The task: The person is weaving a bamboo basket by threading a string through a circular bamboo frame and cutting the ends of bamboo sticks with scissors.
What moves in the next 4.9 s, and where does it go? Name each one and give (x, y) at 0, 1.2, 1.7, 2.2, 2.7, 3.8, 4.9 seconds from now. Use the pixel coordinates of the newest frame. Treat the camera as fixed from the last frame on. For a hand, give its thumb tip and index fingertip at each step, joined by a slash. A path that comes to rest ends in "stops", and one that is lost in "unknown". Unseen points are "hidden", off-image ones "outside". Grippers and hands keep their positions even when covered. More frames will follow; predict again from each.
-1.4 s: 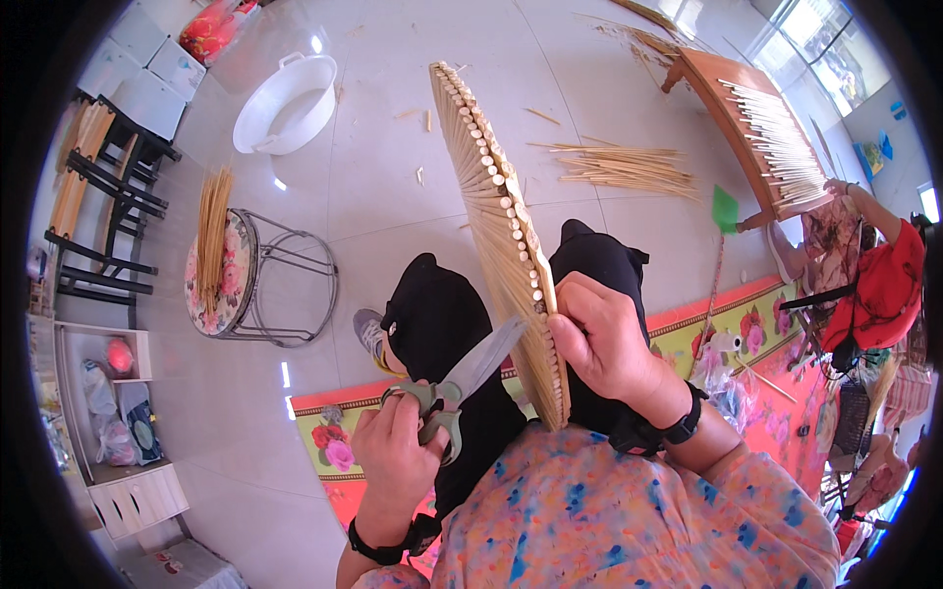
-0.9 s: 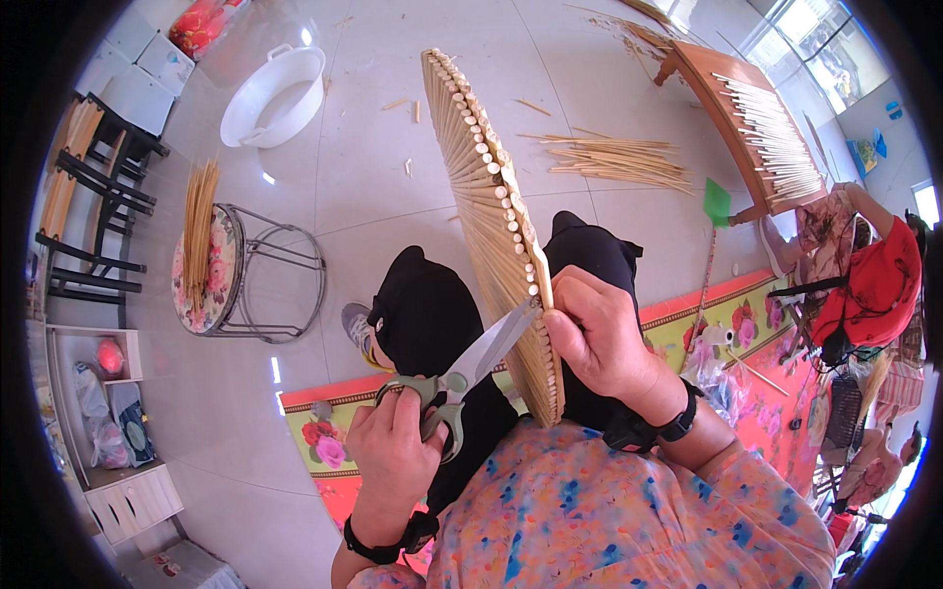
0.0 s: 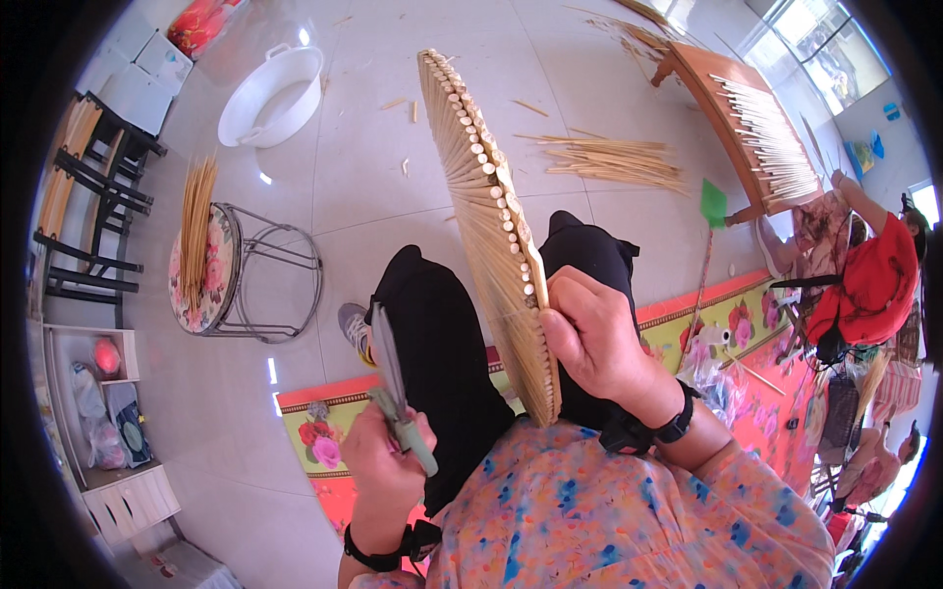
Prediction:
green-handled scissors: (398, 408) (413, 414) (408, 412) (394, 410) (433, 402) (447, 404) (442, 403)
left hand: (431, 432)/(403, 407) (392, 465)/(376, 439) (377, 471)/(360, 444) (383, 465)/(365, 435) (411, 445)/(399, 421) (435, 449)/(414, 414) (427, 449)/(408, 417)
right hand: (540, 314)/(555, 318) (528, 325)/(553, 327) stops

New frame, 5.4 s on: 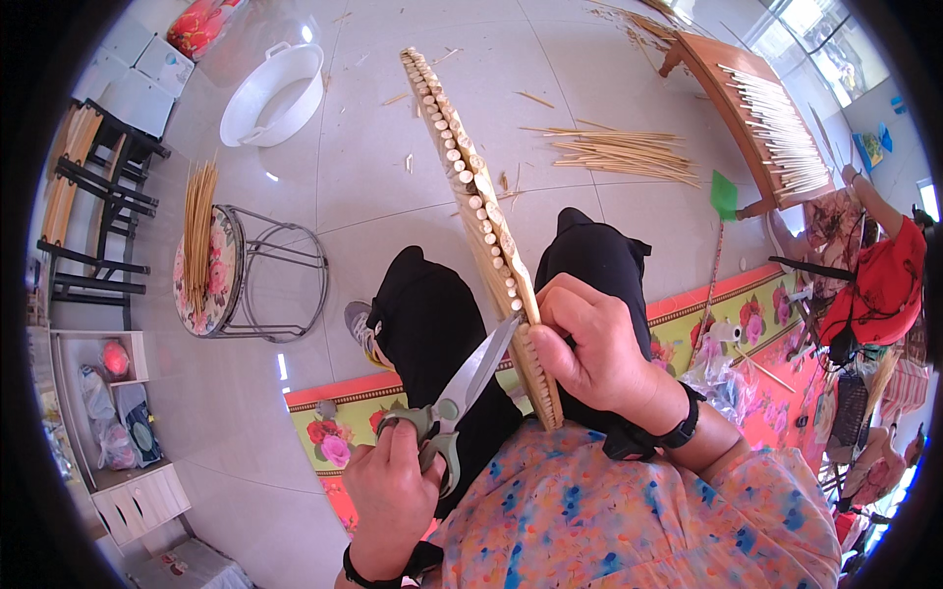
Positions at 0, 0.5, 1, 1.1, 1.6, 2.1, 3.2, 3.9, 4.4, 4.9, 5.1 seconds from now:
round woven bamboo tray: (486, 234) (490, 234) (485, 234) (485, 235) (488, 236) (477, 246) (493, 238) (466, 240) stops
green-handled scissors: (445, 411) (411, 420) (444, 409) (443, 409) (322, 405) (409, 270) (362, 324) (392, 411) (389, 413) (389, 411) (391, 406)
left hand: (431, 461)/(410, 430) (415, 457)/(388, 425) (429, 456)/(408, 431) (432, 458)/(410, 432) (394, 432)/(365, 401) (497, 322)/(453, 297) (416, 376)/(389, 352) (366, 465)/(350, 441) (358, 470)/(342, 437) (356, 467)/(343, 433) (355, 459)/(343, 424)
right hand: (525, 332)/(549, 332) (531, 328)/(554, 330) (525, 331)/(550, 331) (525, 331)/(550, 331) (525, 331)/(551, 329) (510, 336)/(539, 329) (516, 340)/(545, 331) (505, 347)/(540, 340) stops

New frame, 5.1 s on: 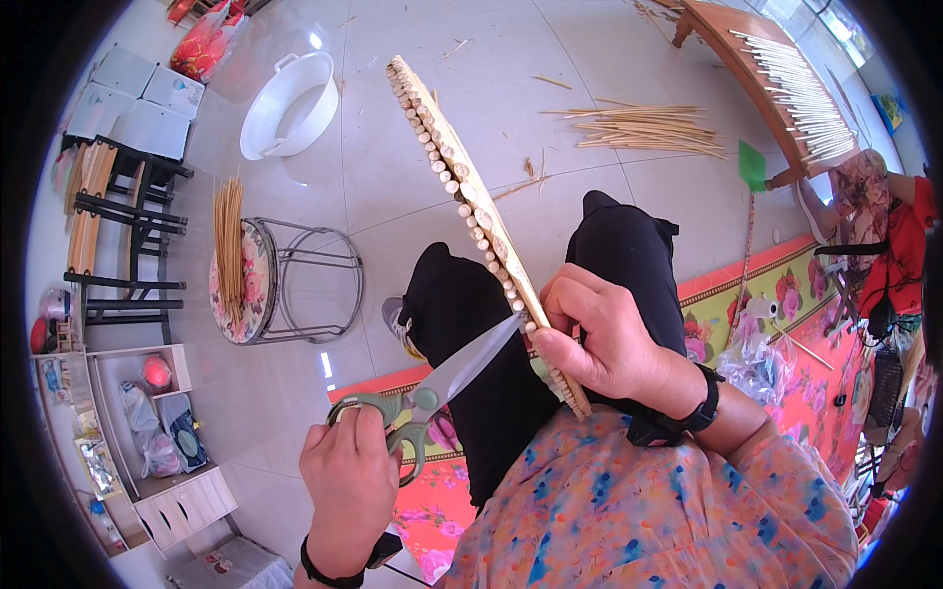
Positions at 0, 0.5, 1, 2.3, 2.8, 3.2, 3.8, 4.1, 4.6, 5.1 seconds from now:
green-handled scissors: (424, 399) (405, 411) (410, 400) (432, 402) (505, 369) (511, 378) (505, 383) (503, 387) (502, 391) (438, 407)
left hand: (391, 451)/(378, 419) (374, 452)/(360, 411) (361, 454)/(344, 418) (424, 436)/(407, 405) (488, 416)/(467, 393) (492, 423)/(472, 402) (489, 432)/(464, 408) (486, 438)/(462, 409) (486, 448)/(463, 420) (467, 434)/(449, 410)
right hand: (533, 337)/(566, 330) (531, 337)/(564, 330) (529, 336)/(564, 330) (541, 327)/(572, 325) (569, 311)/(583, 312) stops

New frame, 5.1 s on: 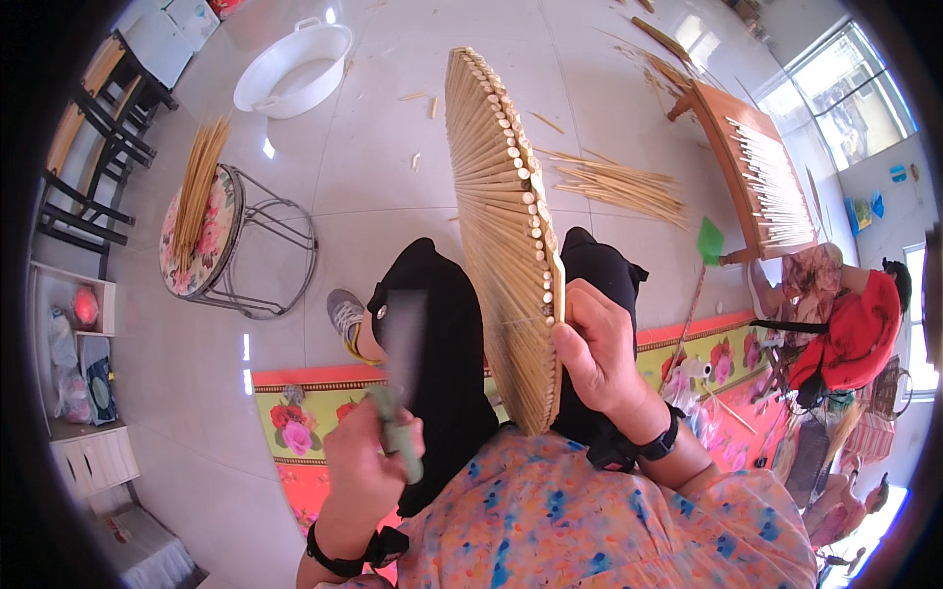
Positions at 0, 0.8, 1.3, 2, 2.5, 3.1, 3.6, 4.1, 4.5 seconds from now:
green-handled scissors: (392, 405) (530, 431) (595, 412) (467, 390) (423, 378) (431, 376) (432, 378) (433, 378) (405, 383)
left hand: (417, 437)/(404, 410) (514, 492)/(514, 446) (455, 441)/(442, 416) (446, 417)/(425, 395) (392, 422)/(374, 404) (385, 416)/(374, 405) (392, 427)/(377, 410) (400, 419)/(388, 401) (375, 415)/(366, 385)
right hand: (551, 326)/(559, 330) (600, 423)/(563, 366) (656, 380)/(610, 377) (586, 378)/(574, 342) (547, 325)/(560, 267) (539, 326)/(555, 278) stops

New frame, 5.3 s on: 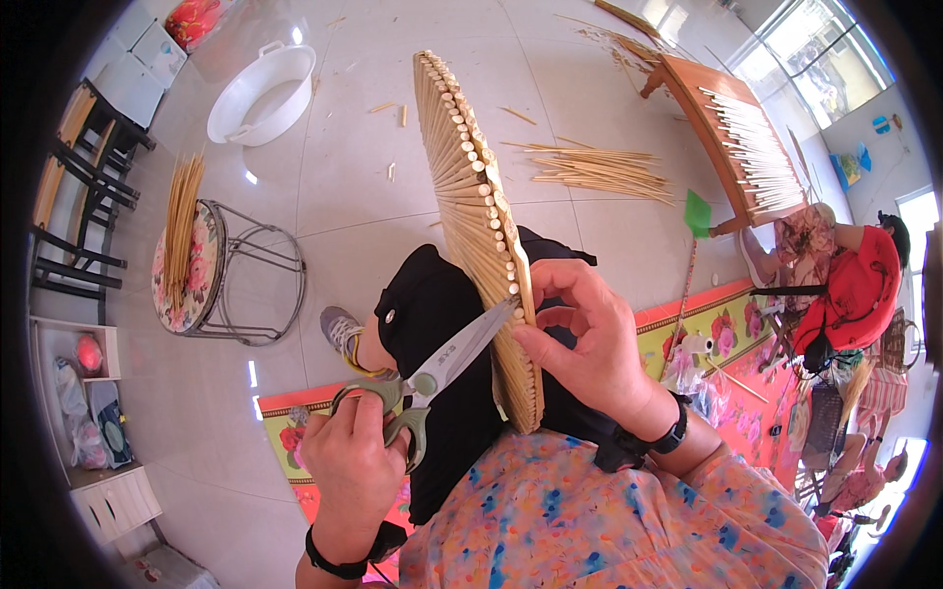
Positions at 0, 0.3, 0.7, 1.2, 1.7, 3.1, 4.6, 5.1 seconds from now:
round woven bamboo tray: (482, 236) (482, 237) (485, 237) (483, 239) (483, 237) (480, 243) (537, 235) (537, 245)
green-handled scissors: (423, 384) (424, 383) (386, 391) (433, 383) (441, 390) (462, 260) (463, 270) (449, 274)
left hand: (394, 425)/(376, 408) (400, 427)/(380, 407) (379, 429)/(355, 405) (413, 427)/(393, 404) (427, 433)/(409, 417) (511, 305)/(480, 281) (517, 337)/(507, 293) (501, 341)/(493, 300)
right hand: (515, 329)/(526, 279) (514, 328)/(525, 278) (516, 329)/(526, 278) (516, 330)/(528, 279) (517, 330)/(530, 283) (525, 327)/(531, 286) (599, 174)/(561, 188) (544, 171)/(534, 157)

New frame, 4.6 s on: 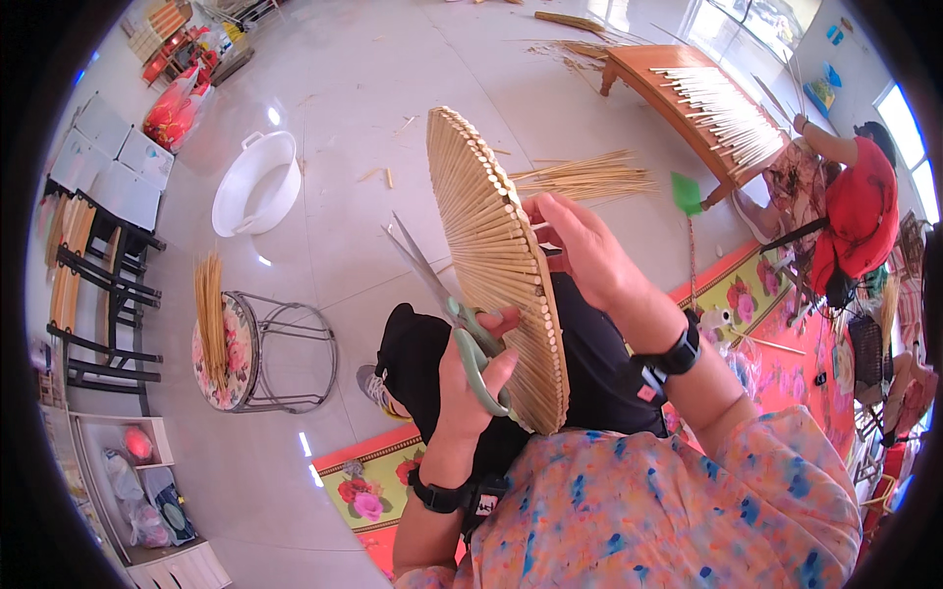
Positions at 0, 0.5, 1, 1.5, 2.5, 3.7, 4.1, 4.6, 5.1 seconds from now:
round woven bamboo tray: (500, 265) (505, 271) (499, 276) (476, 269) hidden (457, 279) stops
green-handled scissors: (455, 308) (444, 314) (414, 343) (392, 386) (378, 370) (386, 366) stops
left hand: (514, 354)/(497, 319) (499, 360)/(487, 327) (461, 390)/(442, 366) (379, 432)/(357, 417) (339, 425)/(324, 389) (328, 417)/(324, 393) (327, 413)/(323, 393) (334, 429)/(322, 392) (349, 430)/(335, 394)
right hand: (542, 197)/(519, 218) (497, 209)/(494, 196) (502, 231)/(494, 193) (505, 292)/(494, 225) unknown

